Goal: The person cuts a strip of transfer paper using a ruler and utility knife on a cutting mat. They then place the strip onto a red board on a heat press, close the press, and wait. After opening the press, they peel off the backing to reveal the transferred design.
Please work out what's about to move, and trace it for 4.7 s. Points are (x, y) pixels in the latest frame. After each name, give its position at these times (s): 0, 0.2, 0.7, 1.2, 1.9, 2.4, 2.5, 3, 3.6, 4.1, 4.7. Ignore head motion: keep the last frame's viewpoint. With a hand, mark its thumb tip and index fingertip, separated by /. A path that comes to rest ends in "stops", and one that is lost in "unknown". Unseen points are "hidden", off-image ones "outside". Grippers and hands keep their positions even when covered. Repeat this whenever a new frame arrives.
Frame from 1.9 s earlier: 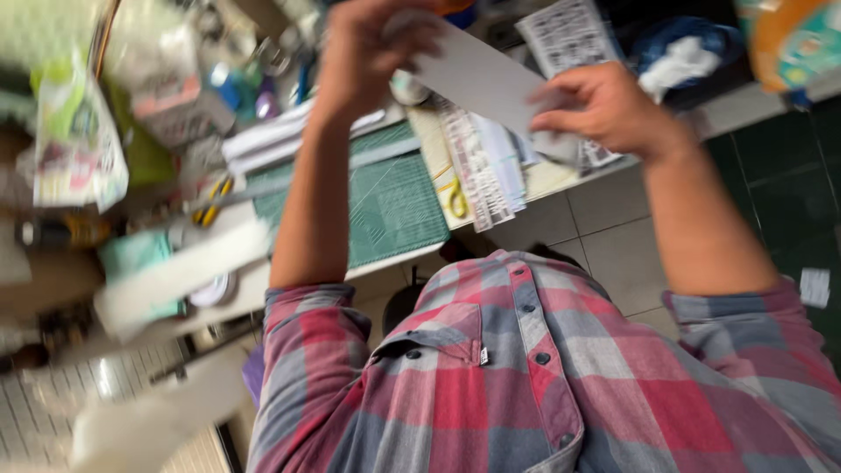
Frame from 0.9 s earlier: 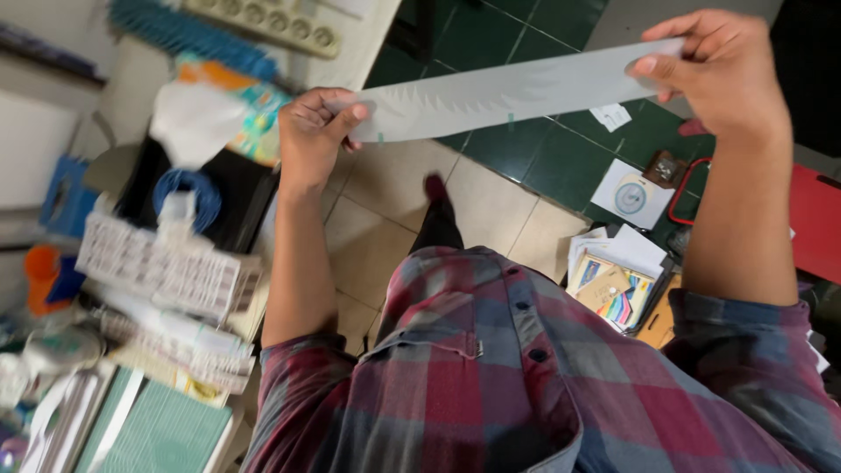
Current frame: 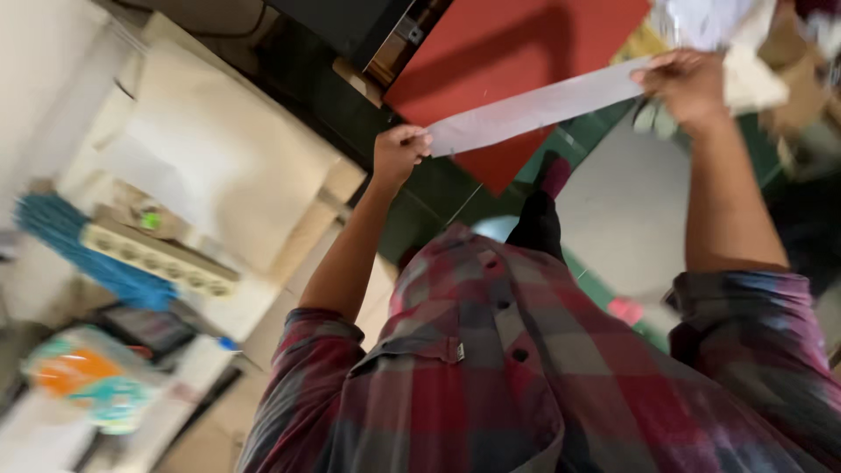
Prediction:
translucent film strip: (539, 108) (532, 60) (508, 39) (531, 35) (510, 40) (493, 43) stops
left hand: (432, 133)/(431, 130) (450, 110)/(451, 108) (454, 93)/(451, 98) (479, 94)/(475, 94) (459, 90)/(455, 90) (449, 88)/(437, 96) (449, 88)/(439, 97) (457, 85)/(448, 86) (477, 254)/(474, 255) (322, 402)/(316, 400) outside
right hand: (632, 69)/(645, 62) outside outside outside outside outside outside outside (518, 56)/(511, 57) (313, 280)/(307, 278) (116, 449)/(114, 446)

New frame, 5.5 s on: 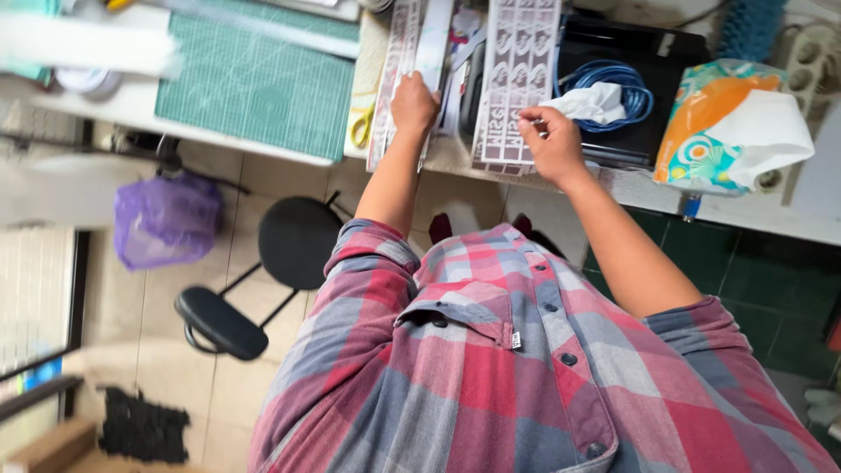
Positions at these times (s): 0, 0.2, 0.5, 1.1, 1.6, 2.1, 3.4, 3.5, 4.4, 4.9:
white strip with green marks: (432, 50) (431, 49) (429, 47) outside (771, 149) outside outside outside outside outside
left hand: (441, 86)/(422, 74) (444, 87)/(418, 74) (445, 81)/(425, 75) outside (706, 120)/(762, 99) (795, 247)/(819, 245) outside outside outside outside
right hand: (520, 124)/(521, 116) (514, 130)/(517, 120) (504, 135)/(507, 125) (561, 34)/(585, 9) (747, 172)/(767, 160) outside outside outside outside outside

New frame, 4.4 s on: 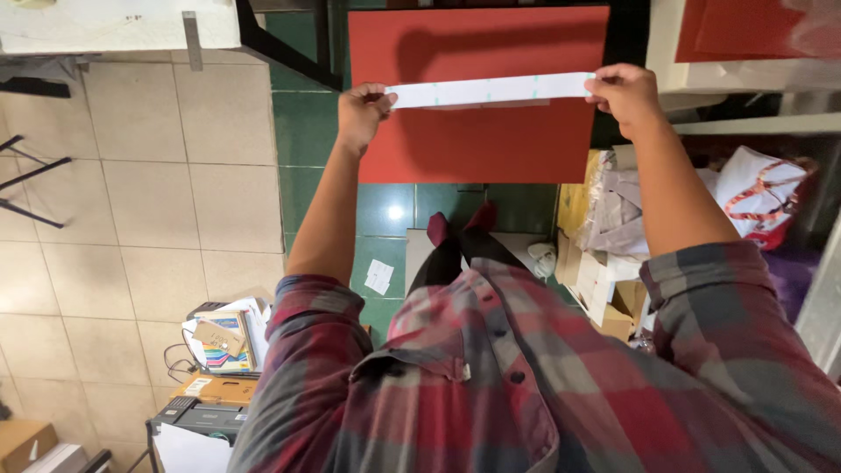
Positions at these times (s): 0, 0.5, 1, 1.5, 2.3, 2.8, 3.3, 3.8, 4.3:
white strip with green marks: (490, 91) (477, 101) (475, 89) (475, 87) (475, 66) (475, 66) (475, 66) hidden hidden
red sliding heat press board: (476, 97) (476, 97) (476, 97) (476, 97) (476, 97) (473, 69) (474, 34) (473, 24) (473, 17)
left hand: (402, 85)/(397, 81) (411, 88)/(405, 85) (409, 84)/(404, 84) (409, 85)/(405, 80) (461, 176)/(457, 166) (456, 155)/(453, 151) (456, 89)/(458, 83) (456, 52)/(455, 52) (459, 34)/(458, 32)
right hand: (582, 77)/(588, 72) (548, 87)/(553, 83) (540, 81)/(545, 78) (535, 75)/(543, 74) (521, 156)/(522, 158) (505, 133)/(500, 129) (487, 76)/(485, 63) (487, 33)/(486, 27) (485, 20)/(486, 8)

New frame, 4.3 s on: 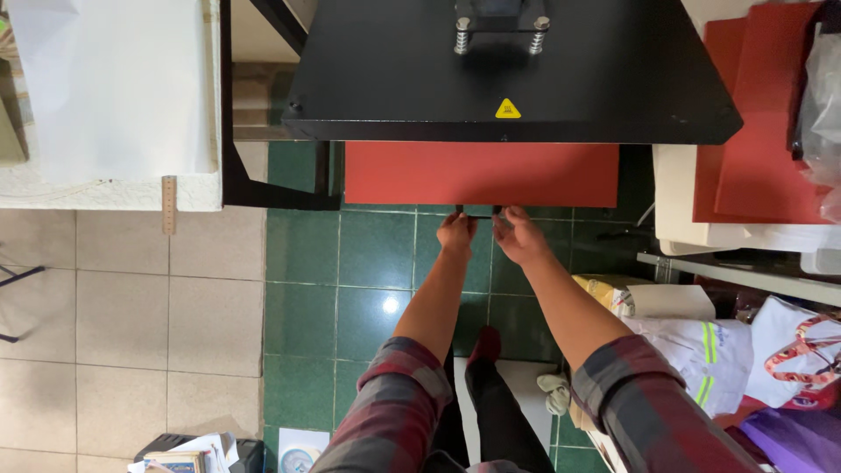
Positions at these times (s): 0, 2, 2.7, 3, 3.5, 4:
red sliding heat press board: (481, 173) (475, 206) stops
black heat press lid with lever: (506, 63) (500, 73) (486, 100) stops
left hand: (468, 194)/(466, 189) (570, 6)/outside (524, 196)/(517, 171) (517, 201)/(508, 184) (512, 188)/(502, 174) (509, 192)/(503, 176)
right hand: (497, 188)/(498, 175) (576, 22)/outside (448, 161)/(465, 175) (447, 154)/(460, 156) (436, 133)/(451, 146) (453, 154)/(457, 141)

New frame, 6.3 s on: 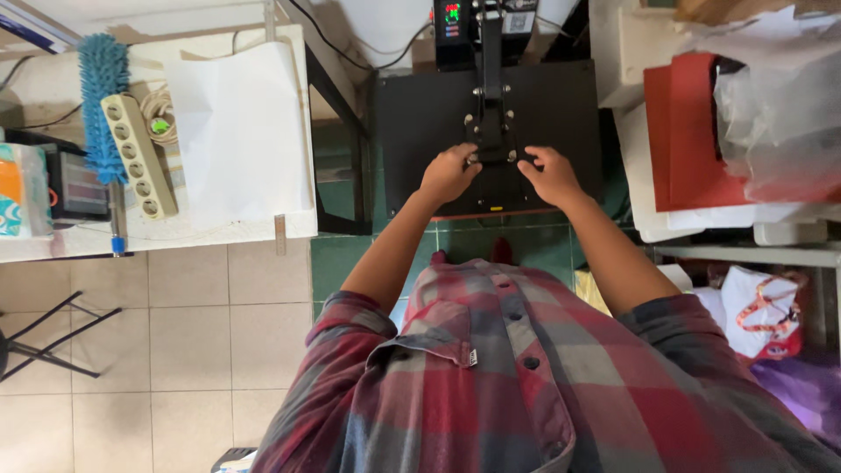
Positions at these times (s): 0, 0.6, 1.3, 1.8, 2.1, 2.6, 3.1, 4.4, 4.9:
left hand: (486, 162)/(482, 141) (499, 166)/(492, 144) (508, 173)/(501, 149) (512, 168)/(505, 143) (508, 159)/(498, 122) (487, 87)/(461, 44) (490, 72)/(467, 22) (496, 207)/(487, 186) (495, 205)/(486, 187)
right hand: (513, 159)/(521, 140) (517, 156)/(524, 135) (525, 165)/(527, 144) (528, 161)/(531, 140) (530, 161)/(532, 139) (536, 172)/(540, 155) (537, 173)/(543, 159) (536, 193)/(539, 172) (535, 191)/(537, 170)

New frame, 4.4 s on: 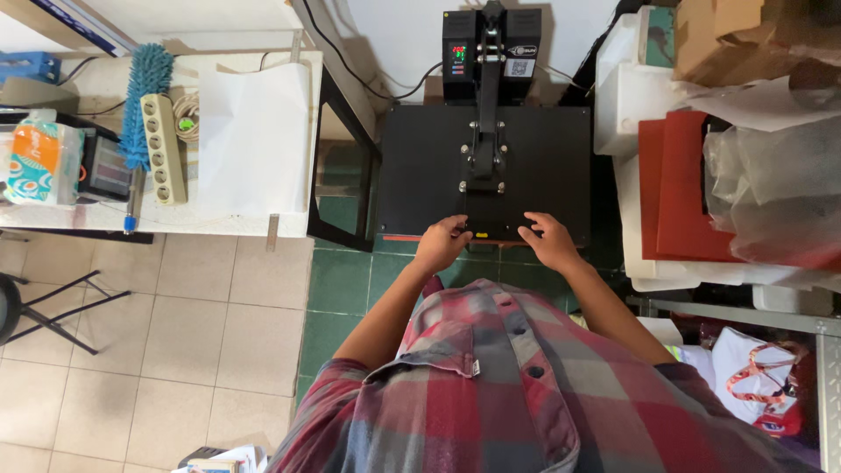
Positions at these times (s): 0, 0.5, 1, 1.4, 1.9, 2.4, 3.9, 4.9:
left hand: (473, 233)/(468, 213) (472, 231)/(466, 213) (464, 231)/(458, 212) (465, 231)/(458, 213) (476, 232)/(472, 214) (484, 221)/(481, 200) (365, 227)/(334, 205) (386, 209)/(376, 180)
right hand: (514, 225)/(521, 206) (511, 222)/(517, 203) (504, 219)/(509, 201) (501, 218)/(506, 199) (513, 226)/(520, 208) (518, 220)/(528, 199) (412, 177)/(405, 143) (450, 206)/(463, 175)

